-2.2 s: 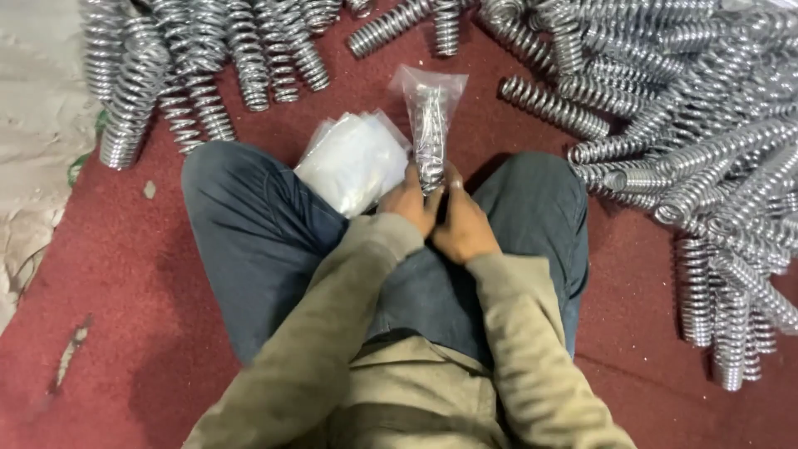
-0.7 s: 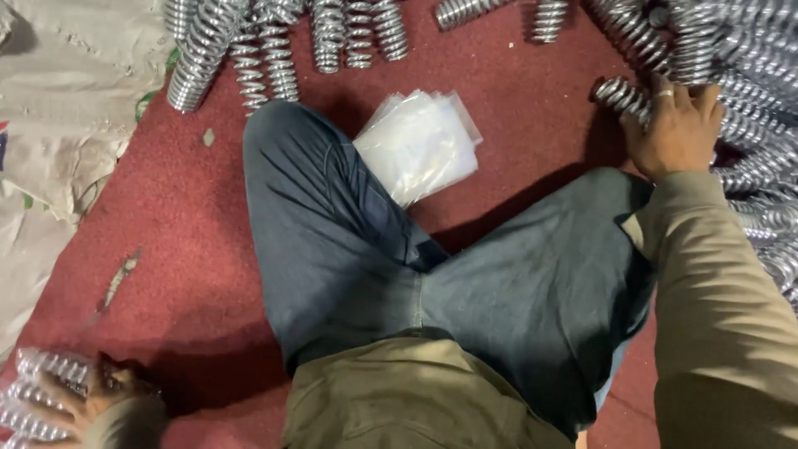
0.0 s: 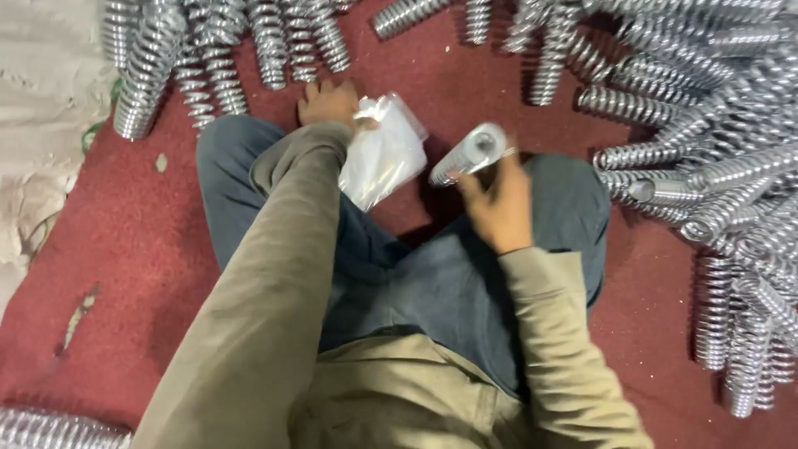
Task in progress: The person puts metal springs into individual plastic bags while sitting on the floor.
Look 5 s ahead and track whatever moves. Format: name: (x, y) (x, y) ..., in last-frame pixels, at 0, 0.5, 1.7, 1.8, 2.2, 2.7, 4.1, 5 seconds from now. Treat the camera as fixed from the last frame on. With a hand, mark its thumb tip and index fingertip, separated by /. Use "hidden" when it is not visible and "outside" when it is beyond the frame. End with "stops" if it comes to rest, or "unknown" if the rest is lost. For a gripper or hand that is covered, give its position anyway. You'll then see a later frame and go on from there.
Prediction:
chrome coil spring: (469, 155) (477, 181) (458, 182) (465, 190) (454, 162) (451, 220) (81, 408) (81, 408)
clear plastic bag: (380, 140) (444, 196) (454, 181) (460, 190) (458, 149) (443, 219) (78, 404) (78, 404)
chrome coil spring: (552, 56) (552, 56) (552, 56) (552, 56) (552, 56) (552, 56) (468, 165) (458, 167)
clear plastic bag: hidden hidden hidden hidden hidden hidden (365, 136) (417, 332)
left hand: (378, 124)/(354, 106) (407, 136)/(417, 132) (435, 190)/(424, 158) (447, 219)/(430, 177) (461, 223)/(436, 171) (509, 246)/(513, 200) (348, 119)/(343, 115) (424, 256)/(439, 281)
right hand: (452, 173)/(487, 135) (481, 155)/(492, 140) (476, 177)/(472, 166) (470, 187)/(467, 174) (467, 227)/(460, 178) (473, 222)/(480, 181) (431, 180)/(442, 164) (468, 257)/(469, 265)

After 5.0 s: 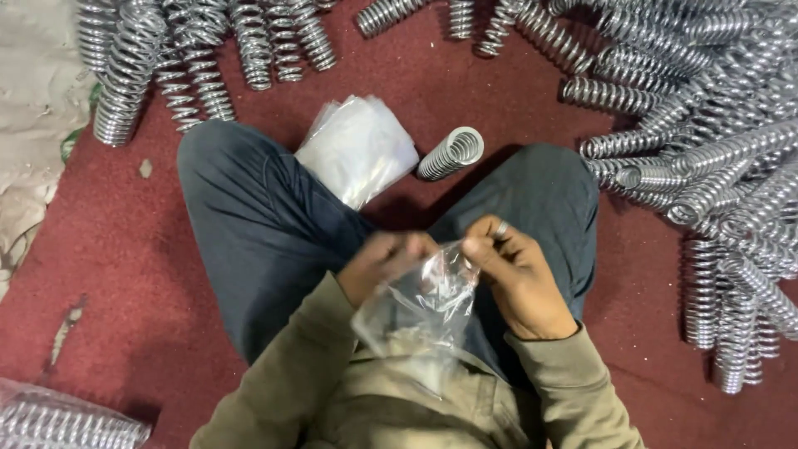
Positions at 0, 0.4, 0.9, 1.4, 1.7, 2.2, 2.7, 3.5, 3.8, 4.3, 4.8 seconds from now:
chrome coil spring: (450, 153) (450, 153) (461, 167) (451, 193) (448, 199) (149, 229) (30, 392) (72, 368) stops
clear plastic bag: (421, 312) (455, 187) (460, 160) (449, 191) (439, 197) (141, 221) (25, 389) (68, 364) stops
chrome coil spring: (499, 27) (499, 27) (499, 27) (499, 27) (499, 27) (499, 27) (504, 40) (454, 130) (467, 148) (467, 148) (450, 150)
clear plastic bag: hidden hidden hidden hidden hidden hidden hidden (356, 59) (470, 232) (461, 227) (443, 144)
left hand: (421, 242)/(437, 267) (422, 144)/(415, 143) (442, 182)/(441, 149) (480, 215)/(476, 161) (515, 230)/(524, 217) (217, 265)/(109, 222) (103, 352)/(97, 325) (341, 49)/(348, 27) (421, 199)/(447, 219) (460, 158)/(465, 174) (411, 157)/(403, 153)
right hand: (466, 240)/(467, 248) (460, 135)/(462, 145) (442, 188)/(454, 159) (475, 202)/(475, 209) (501, 220)/(513, 157) (391, 250)/(377, 235) (484, 45)/(506, 31) (421, 119)/(451, 59) (531, 164)/(512, 182) (490, 180)/(491, 183) (453, 149)/(463, 136)

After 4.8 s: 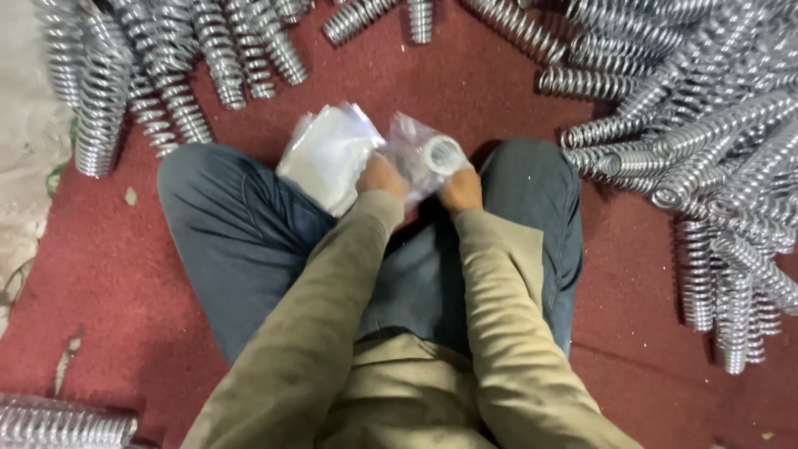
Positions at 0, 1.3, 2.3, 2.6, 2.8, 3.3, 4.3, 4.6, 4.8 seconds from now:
chrome coil spring: (430, 162) (422, 247) (57, 400) stops
clear plastic bag: (421, 157) (413, 246) (51, 398) stops
chrome coil spring: (420, 20) (420, 20) (427, 38) (425, 55) (430, 114) (347, 179) (365, 206) stops
clear plastic bag: hidden hidden hidden hidden (358, 147) (336, 125) (409, 253) (407, 302) (401, 307)
left hand: (392, 171)/(385, 167) (476, 307)/(443, 218) (169, 296)/(125, 278) (336, 145)/(309, 127) (340, 134)/(323, 127) (291, 109)/(291, 107) (376, 233)/(389, 228) (407, 256)/(416, 246) (367, 218)/(387, 240)
right hand: (432, 163)/(441, 148) (447, 246)/(438, 224) (419, 44)/(463, 22) (432, 90)/(432, 75) (421, 150)/(433, 135) (355, 195)/(335, 157) (465, 212)/(452, 222) (466, 228)/(466, 236) (427, 257)/(422, 252)

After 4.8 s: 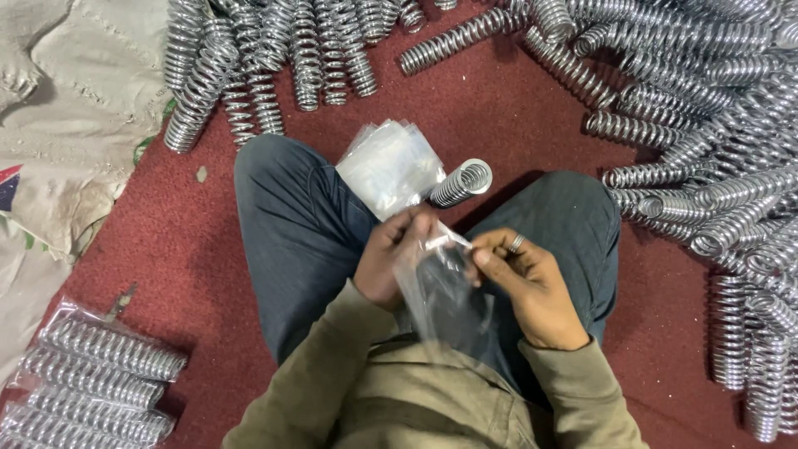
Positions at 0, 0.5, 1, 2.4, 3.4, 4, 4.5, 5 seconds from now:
chrome coil spring: (460, 183) (460, 183) (464, 151) (218, 162) (111, 295) stops
clear plastic bag: (449, 297) (470, 202) (466, 179) (228, 160) (108, 292) stops
chrome coil spring: (571, 70) (571, 70) (571, 70) (571, 70) (537, 105) (465, 134) (469, 148) (461, 157)
clear plastic bag: hidden hidden hidden hidden (384, 162) (361, 83) (422, 204) (446, 292)
left hand: (426, 212)/(440, 236) (442, 156)/(441, 161) (447, 203)/(439, 161) (283, 205)/(219, 157) (366, 159)/(349, 140) (341, 73)/(351, 79) (394, 182)/(399, 171) (435, 259)/(444, 258)
right hand: (478, 255)/(472, 250) (478, 158)/(477, 161) (457, 195)/(459, 177) (371, 254)/(359, 216) (526, 124)/(556, 92) (446, 135)/(468, 102) (445, 131)/(460, 114) (487, 232)/(481, 249)

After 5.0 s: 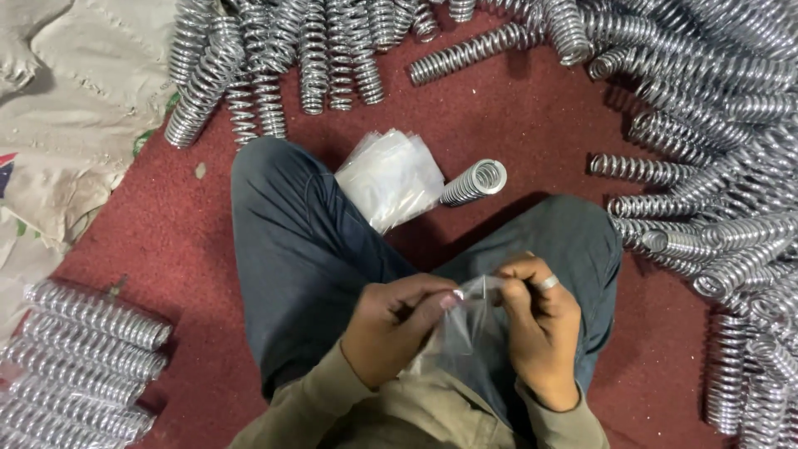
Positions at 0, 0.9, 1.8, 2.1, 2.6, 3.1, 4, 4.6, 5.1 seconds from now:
chrome coil spring: (473, 183) (473, 183) (473, 183) (473, 183) (486, 161) (475, 154) (357, 184) (158, 242) (187, 265)
clear plastic bag: (459, 331) (466, 333) (478, 338) (478, 238) (472, 149) (477, 140) (352, 175) (152, 235) (185, 261)
left hand: (451, 297)/(460, 295) (485, 289)/(486, 272) (481, 289)/(485, 306) (471, 156)/(475, 158) (454, 168)/(448, 130) (478, 203)/(452, 162) (402, 207)/(309, 158) (170, 240)/(116, 222) (181, 253)/(108, 223)
right hand: (507, 272)/(500, 290) (498, 276)/(507, 269) (522, 267)/(519, 282) (523, 176)/(525, 176) (497, 176)/(504, 162) (479, 218)/(481, 170) (435, 288)/(440, 217) unknown

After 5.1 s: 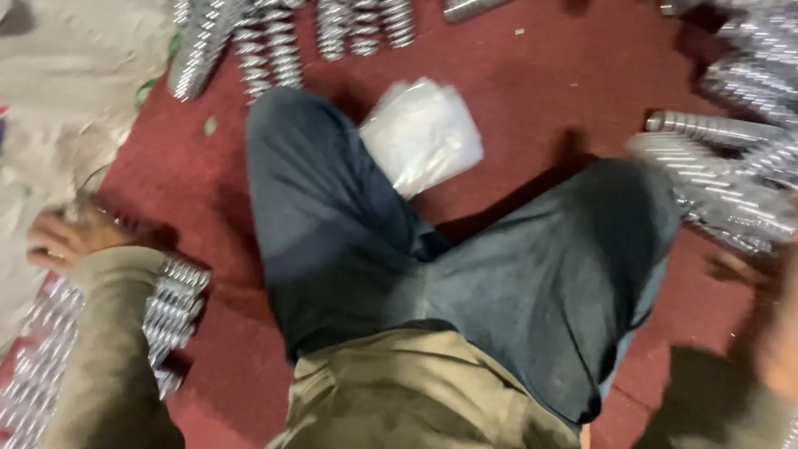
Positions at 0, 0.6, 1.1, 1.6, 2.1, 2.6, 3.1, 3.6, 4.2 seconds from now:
chrome coil spring: hidden (543, 153) (579, 208) (579, 208) (579, 208) (556, 219) (617, 290) (548, 266) (157, 264)
clear plastic bag: hidden (418, 100) (588, 336) (542, 317) (528, 202) (540, 214) (570, 257) (532, 247) (150, 256)
left hand: (169, 235)/(86, 205) (382, 75)/(377, 68) (504, 247)/(524, 232) (499, 206)/(506, 209) (511, 155)/(496, 165) (514, 196)/(518, 158) (529, 224)/(554, 174) (518, 270)/(487, 215) (180, 259)/(153, 234)
right hand: (795, 245)/(769, 213) (507, 150)/(542, 133) (603, 243)/(580, 263) (560, 237)/(559, 243) (527, 164)/(527, 175) (510, 193)/(514, 173) (550, 230)/(549, 234) (549, 249)/(535, 216) (562, 158)/(568, 138)

